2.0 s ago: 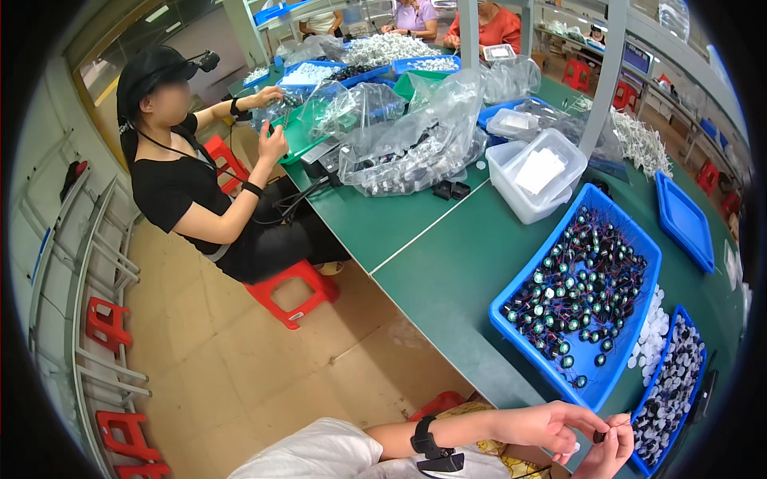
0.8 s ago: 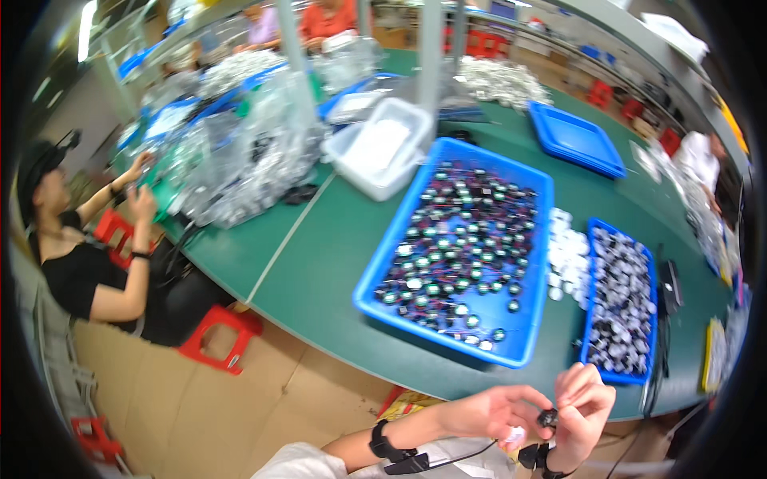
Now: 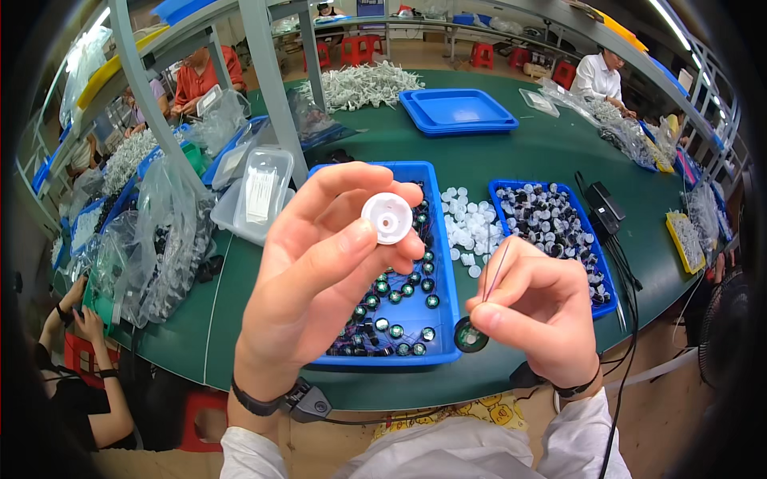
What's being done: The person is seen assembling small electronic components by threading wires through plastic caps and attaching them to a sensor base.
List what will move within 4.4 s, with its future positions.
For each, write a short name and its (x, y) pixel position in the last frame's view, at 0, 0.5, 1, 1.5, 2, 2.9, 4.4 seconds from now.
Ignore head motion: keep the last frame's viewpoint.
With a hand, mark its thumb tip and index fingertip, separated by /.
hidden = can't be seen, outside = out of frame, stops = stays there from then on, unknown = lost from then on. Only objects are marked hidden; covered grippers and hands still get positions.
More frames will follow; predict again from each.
white plastic cap: (387, 218) hidden hidden hidden (401, 245) (420, 241) (431, 276)
round black sensor with wires: (471, 335) (435, 297) (445, 283) (456, 295) (465, 309) (463, 341) (440, 337)
left hand: (359, 234)/(378, 169) (391, 241)/(407, 256) (430, 241)/(466, 276) (443, 258)/(474, 293) (385, 221)/(432, 197) (408, 238)/(436, 210) (424, 288)/(445, 261)
right hand: (474, 322)/(484, 317) (441, 290)/(447, 278) (459, 254)/(465, 254) (480, 242)/(489, 245) (485, 270)/(497, 269) (459, 315)/(473, 313) (440, 313)/(449, 311)

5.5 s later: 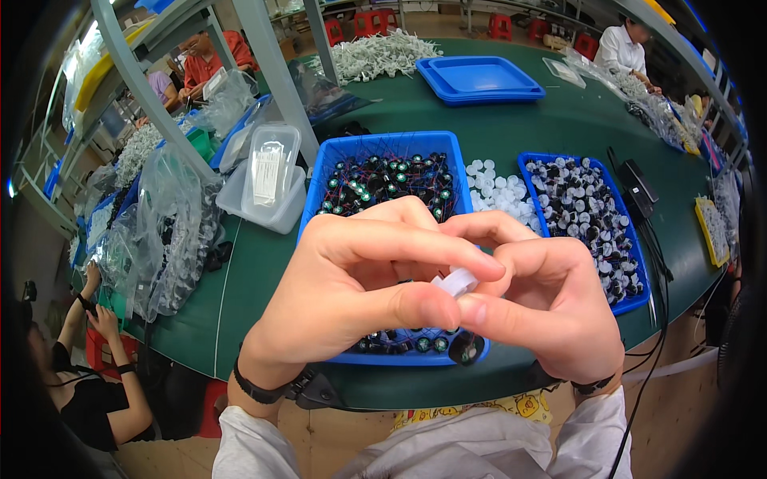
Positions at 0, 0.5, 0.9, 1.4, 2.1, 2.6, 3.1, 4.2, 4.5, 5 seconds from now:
white plastic cap: (457, 284) (434, 284) (427, 272) (450, 288) (465, 295) (464, 300) (467, 309) (456, 291) (455, 292) (462, 298)
round black sensor with wires: (466, 348) (462, 362) (453, 367) (478, 374) (483, 364) (477, 370) (480, 372) (477, 356) (488, 365) (484, 351)
left hand: (457, 317)/(475, 265) (424, 318)/(455, 254) (408, 305)/(447, 240) (443, 335)/(466, 257) (461, 331)/(454, 204) (453, 324)/(456, 207) (468, 358)/(462, 206) (457, 334)/(451, 189) (453, 327)/(442, 180) (460, 364)/(450, 188)
right hand: (466, 327)/(456, 306) (483, 343)/(464, 312) (458, 359)/(453, 343) (467, 360)/(472, 352) (465, 343)/(475, 344) (472, 350)/(471, 349) (470, 352)/(476, 353) (475, 342)/(462, 338) (477, 344)/(466, 341) (473, 344)/(466, 328)

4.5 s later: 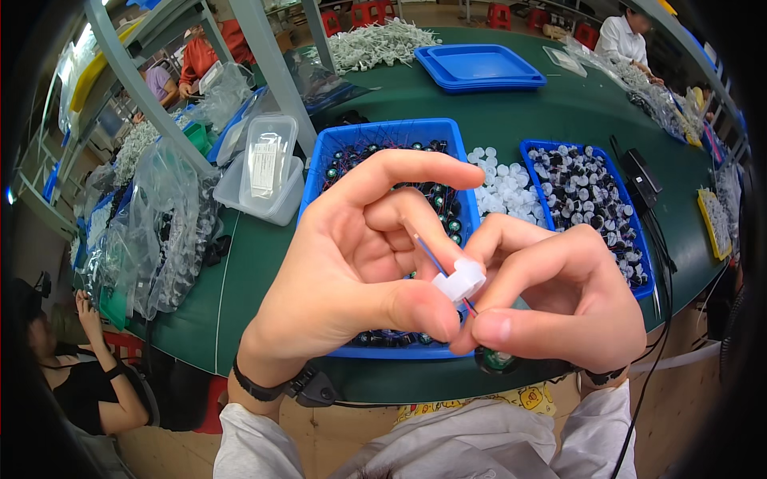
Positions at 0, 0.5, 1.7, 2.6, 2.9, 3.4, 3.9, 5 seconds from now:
white plastic cap: (460, 280) (468, 286) (539, 228) (516, 245) (508, 259) (512, 271) (510, 274) (502, 248)
round black sensor with wires: (496, 358) (491, 344) (481, 246) (482, 272) (481, 268) (483, 274) (480, 274) (472, 247)
left hand: (462, 319)/(444, 164) (468, 360)/(452, 172) (469, 271)/(467, 218) (463, 303)/(471, 226) (460, 299)/(468, 223) (468, 310)/(471, 231) (459, 297)/(477, 232) (477, 294)/(444, 198)
right hand: (484, 336)/(472, 333) (480, 336)/(472, 319) (543, 322)/(499, 173) (507, 309)/(489, 214) (499, 323)/(483, 227) (501, 331)/(495, 235) (497, 319)/(494, 247) (496, 289)/(507, 214)

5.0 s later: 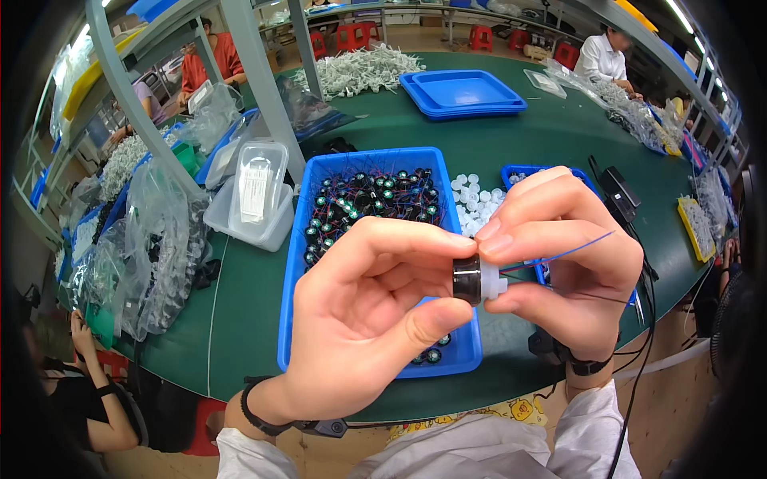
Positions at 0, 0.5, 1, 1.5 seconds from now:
white plastic cap: (491, 279) (496, 292) (469, 283) (476, 322)
round black sensor with wires: (466, 279) (472, 290) (465, 261) (477, 299)
left hand: (473, 319)/(440, 236) (474, 340)/(435, 266) (474, 300)/(465, 220) (476, 333)/(493, 259)
right hand: (487, 313)/(495, 250) (483, 339)/(492, 269) (466, 305)/(489, 266) (534, 370)/(549, 253)

